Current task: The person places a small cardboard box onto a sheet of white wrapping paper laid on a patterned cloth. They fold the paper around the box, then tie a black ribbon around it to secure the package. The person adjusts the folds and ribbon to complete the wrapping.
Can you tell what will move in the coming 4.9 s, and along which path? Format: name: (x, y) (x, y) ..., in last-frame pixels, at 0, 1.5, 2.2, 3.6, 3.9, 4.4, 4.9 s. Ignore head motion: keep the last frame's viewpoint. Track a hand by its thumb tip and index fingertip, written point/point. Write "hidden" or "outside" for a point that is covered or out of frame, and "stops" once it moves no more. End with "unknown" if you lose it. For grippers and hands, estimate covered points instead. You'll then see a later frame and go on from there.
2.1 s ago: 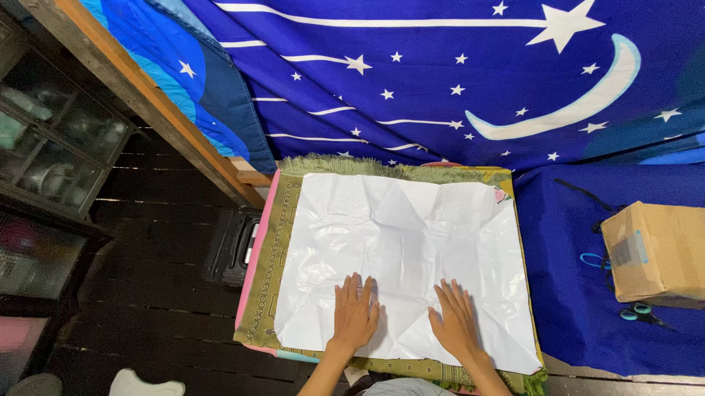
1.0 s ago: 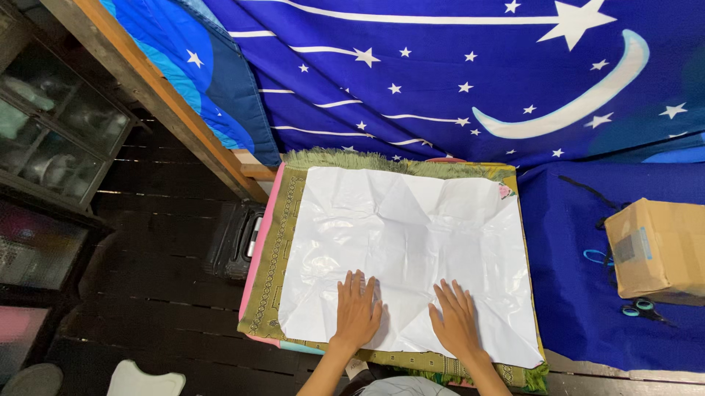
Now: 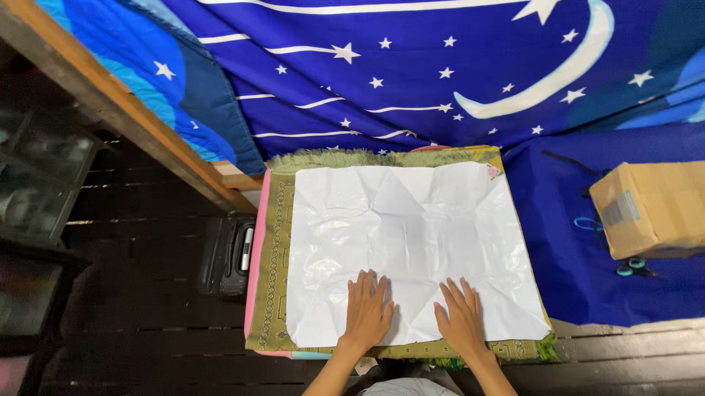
small brown cardboard box: (652, 209) (652, 209) (652, 209) (644, 208) (653, 201) (630, 214) (583, 241)
left hand: (391, 304)/(382, 277) (558, 340)/(551, 309) (589, 322)/(582, 291) (664, 216)/(607, 187) (671, 205)/(614, 179) (633, 211)/(589, 196) (580, 255)/(538, 238)
right hand: (437, 306)/(443, 285) (586, 366)/(601, 347) (615, 347)/(628, 329) outside/(669, 203) outside/(678, 193) (687, 212)/(651, 203) (638, 233)/(604, 223)

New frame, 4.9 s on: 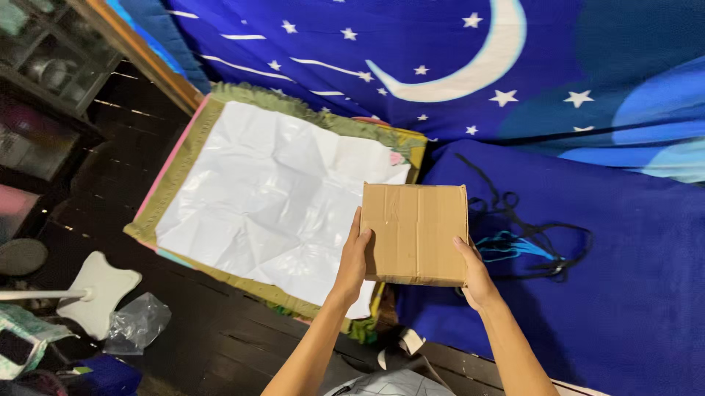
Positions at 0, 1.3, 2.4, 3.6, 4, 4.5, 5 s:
small brown cardboard box: (415, 233) (239, 264) (270, 187) (259, 181) (267, 181) (271, 185) (273, 188)
wrapping paper, white with green floral side: (281, 204) (281, 204) (281, 204) (284, 202) (295, 202) (304, 205) (308, 208)
left hand: (368, 232)/(358, 211) (208, 260)/(219, 236) (251, 186)/(249, 165) (258, 187)/(260, 166) (260, 186)/(262, 166) (264, 188)/(269, 169) (265, 191)/(270, 172)
right hand: (458, 241)/(450, 226) (299, 266)/(310, 253) (320, 203)/(321, 202) (377, 233)/(397, 223) (399, 233)/(418, 225) (413, 239)/(433, 232) (420, 238)/(440, 232)

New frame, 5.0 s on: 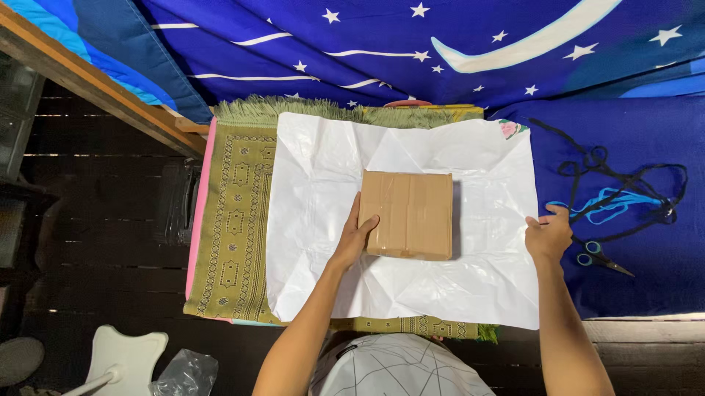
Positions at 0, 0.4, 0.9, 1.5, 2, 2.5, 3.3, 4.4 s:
wrapping paper, white with green floral side: (404, 220) (402, 217) (402, 217) (402, 217) (402, 217) (406, 217) (451, 217) (449, 217)
left hand: (377, 217)/(360, 194) (378, 216)/(359, 193) (375, 213)/(355, 191) (376, 213)/(356, 188) (375, 213)/(355, 190) (290, 217)/(254, 198) (395, 225)/(395, 200) (397, 219)/(390, 186)
right hand: (528, 219)/(549, 208) (458, 216)/(461, 205) (453, 210)/(439, 205) (453, 209)/(440, 209) (453, 210)/(440, 213) (436, 215)/(455, 193) (432, 216)/(444, 196) (426, 239)/(420, 224)

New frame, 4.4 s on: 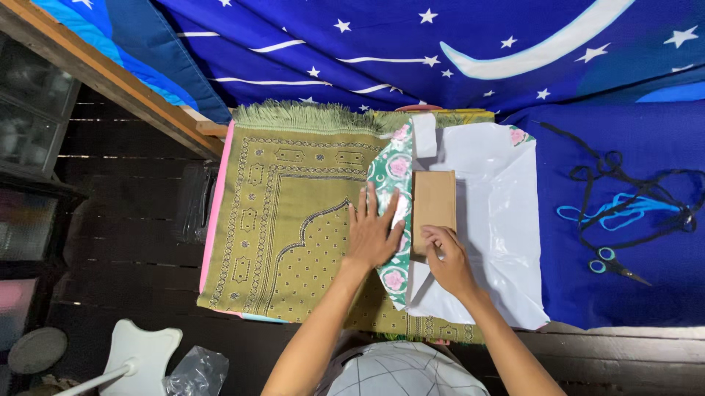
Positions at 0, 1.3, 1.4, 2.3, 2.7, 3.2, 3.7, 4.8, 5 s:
wrapping paper, white with green floral side: (454, 223) (454, 224) (453, 224) (419, 222) (420, 222) (420, 221) (416, 221) (421, 224) (418, 227)
right hand: (429, 244)/(424, 229) (517, 226)/(537, 218) (515, 222)/(526, 222) (416, 213)/(421, 211) (429, 220)/(429, 202) (423, 220)/(429, 189) (418, 220)/(424, 190) (421, 220)/(426, 192) (415, 220)/(419, 194)

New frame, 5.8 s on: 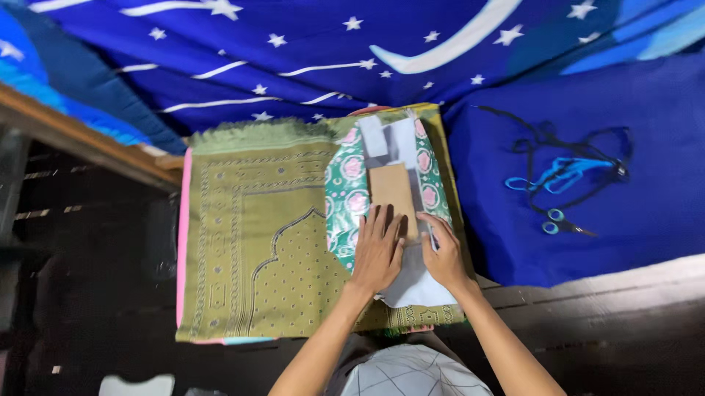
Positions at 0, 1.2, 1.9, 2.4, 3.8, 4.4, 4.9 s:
wrapping paper, white with green floral side: (397, 215) (426, 210) stops
black ribbon: (606, 179) (606, 179) (602, 177) (586, 188) (325, 241) (257, 241) (280, 249)
left hand: (400, 242)/(398, 215) (527, 218)/(529, 204) (558, 203)/(553, 199) (555, 198)/(544, 203) (299, 246)/(292, 252) (235, 239)/(217, 234) (364, 220)/(367, 218)
right hand: (426, 233)/(422, 213) (566, 216)/(562, 200) (586, 196)/(582, 191) (648, 178)/(648, 172) (483, 211)/(482, 214) (392, 220)/(391, 221) (385, 219)/(384, 219)

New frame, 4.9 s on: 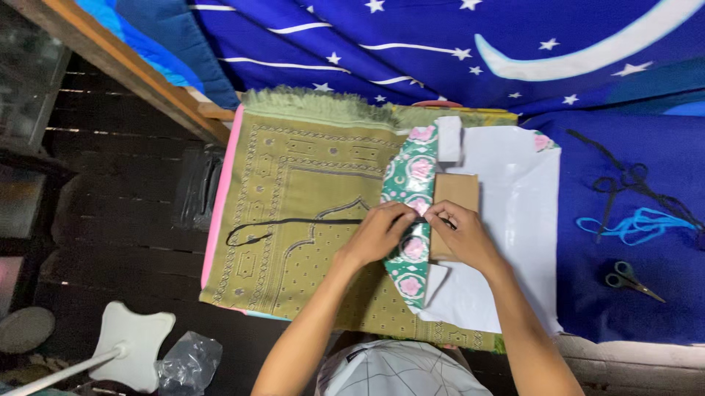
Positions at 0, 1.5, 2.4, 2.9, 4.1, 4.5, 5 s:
wrapping paper, white with green floral side: (471, 223) (471, 223) (471, 223) (471, 223) (468, 221) (468, 222) (452, 224)
black ribbon: (314, 221) (336, 218) (332, 220) (326, 221) stops
left hand: (414, 215)/(415, 214) (388, 202)/(379, 182) (411, 221)/(414, 200) (382, 201)/(388, 203) (384, 202)/(367, 204) (394, 208)/(373, 206) (393, 208)/(375, 205)
right hand: (431, 218)/(428, 217) (474, 209)/(471, 208) (454, 216)/(449, 204) (455, 210)/(453, 201) (516, 227)/(563, 209) (533, 232)/(565, 216) (489, 218)/(490, 219)

